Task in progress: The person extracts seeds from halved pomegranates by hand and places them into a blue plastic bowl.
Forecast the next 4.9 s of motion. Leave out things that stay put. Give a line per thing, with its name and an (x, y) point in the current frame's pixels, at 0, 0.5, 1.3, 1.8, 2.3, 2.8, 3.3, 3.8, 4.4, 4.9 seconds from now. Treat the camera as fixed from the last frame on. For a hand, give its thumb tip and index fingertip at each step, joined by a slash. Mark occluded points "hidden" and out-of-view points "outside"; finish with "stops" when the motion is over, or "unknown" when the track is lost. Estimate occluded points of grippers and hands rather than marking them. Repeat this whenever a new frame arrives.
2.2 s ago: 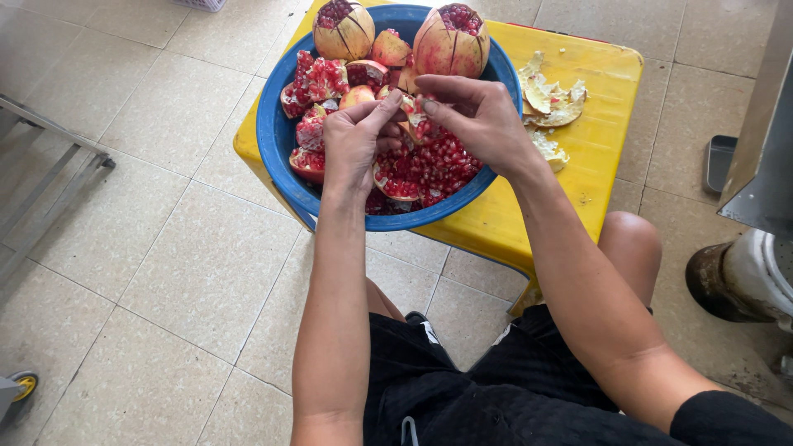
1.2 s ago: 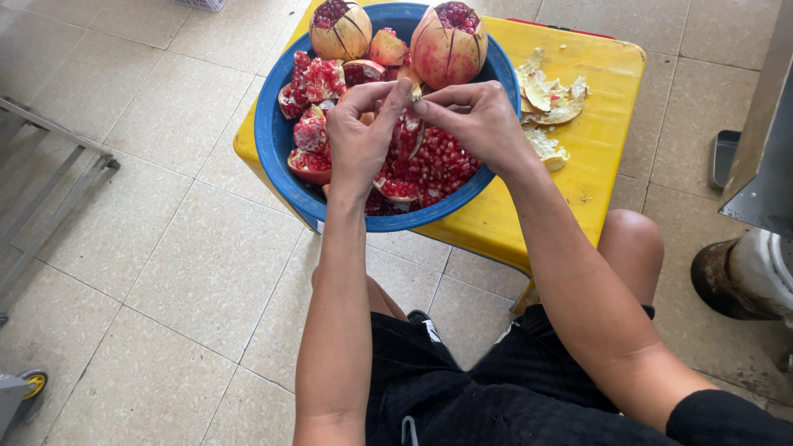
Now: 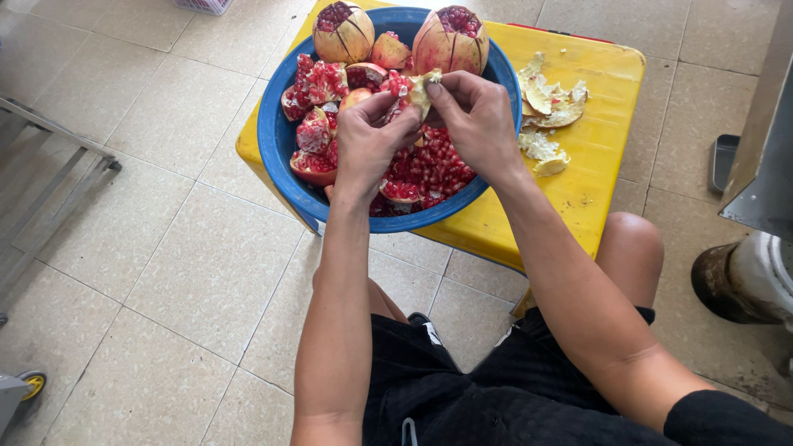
pomegranate piece with pale yellow rind: (416, 93) (446, 91) (420, 117) (418, 124) (415, 126) (411, 131) (405, 131) (407, 138) (397, 134) (405, 133)
left hand: (418, 107)/(413, 92) (418, 119)/(415, 82) (403, 96)/(404, 87) (405, 99)/(409, 98) (406, 100)/(409, 97) (416, 101)/(413, 100) (411, 101)/(415, 98) (416, 110)/(420, 105) (400, 99)/(407, 97) (385, 99)/(419, 98)
right hand: (431, 85)/(426, 92) (469, 69)/(463, 81) (430, 96)/(435, 76) (419, 90)/(415, 91) (423, 88)/(417, 89) (426, 89)/(420, 83) (431, 87)/(421, 92) (422, 94)/(413, 100) (420, 99)/(414, 94) (491, 52)/(489, 55)

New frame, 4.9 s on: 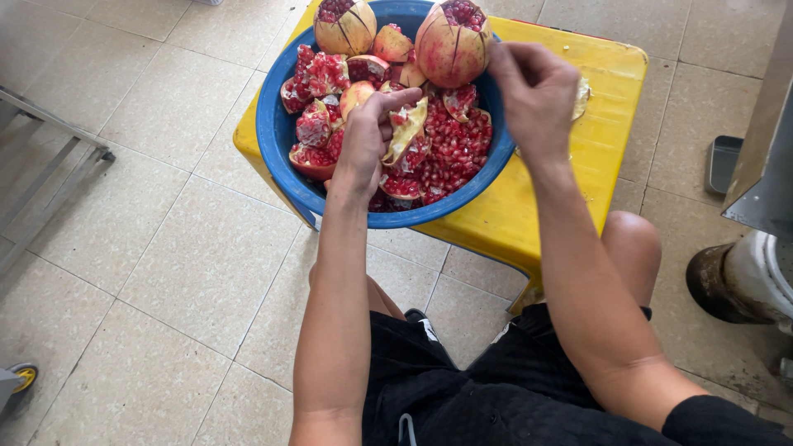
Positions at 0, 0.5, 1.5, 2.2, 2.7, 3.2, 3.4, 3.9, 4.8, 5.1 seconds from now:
pomegranate piece with pale yellow rind: (405, 129) (423, 120) (424, 116) (414, 122) (409, 122) (414, 105) (509, 63) hidden hidden hidden
small pomegranate chunk with red seeds: (410, 157) (410, 157) (410, 157) (410, 157) (410, 157) (410, 157) (410, 157) (411, 140) (402, 98) (407, 94)
left hand: (385, 94)/(420, 94) (420, 107)/(411, 87) (404, 91)/(412, 90) (406, 90)/(409, 85) (402, 88)/(407, 84) (399, 80)/(398, 74) (422, 106)/(402, 117) (427, 150)/(413, 123) (421, 114)/(398, 75) (421, 111)/(398, 78)
right hand: (494, 48)/(491, 51) (437, 94)/(435, 81) (435, 72)/(426, 99) (422, 92)/(419, 91) (427, 88)/(416, 94) (435, 94)/(432, 70) (534, 52)/(536, 35) (473, 91)/(470, 74) (439, 88)/(437, 81) (432, 97)/(434, 89)

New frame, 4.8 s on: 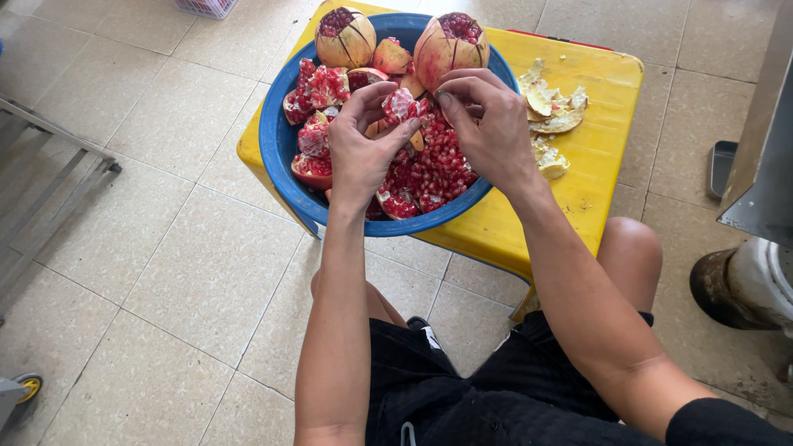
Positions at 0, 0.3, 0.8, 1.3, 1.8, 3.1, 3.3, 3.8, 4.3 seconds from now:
small pomegranate chunk with red seeds: (400, 108) (406, 104) (409, 123) (407, 126) (410, 135) (416, 136) (419, 134) (421, 122) (413, 117)
small white membrane scrap: hidden hidden hidden hidden (414, 115) (422, 115) (484, 81) hidden hidden
left hand: (420, 123)/(397, 85) (420, 119)/(398, 87) (402, 108)/(399, 100) (385, 110)/(397, 109) (390, 115)/(401, 116) (401, 121)/(412, 117) (412, 131)/(415, 106) (411, 139)/(414, 98) (420, 135)/(409, 92)
right hand: (438, 97)/(436, 90) (431, 106)/(433, 98) (429, 105)/(426, 93) (426, 116)/(423, 106) (433, 111)/(430, 103) (440, 109)/(442, 103) (498, 74)/(499, 71) (509, 94)/(510, 81) (429, 99)/(423, 97)

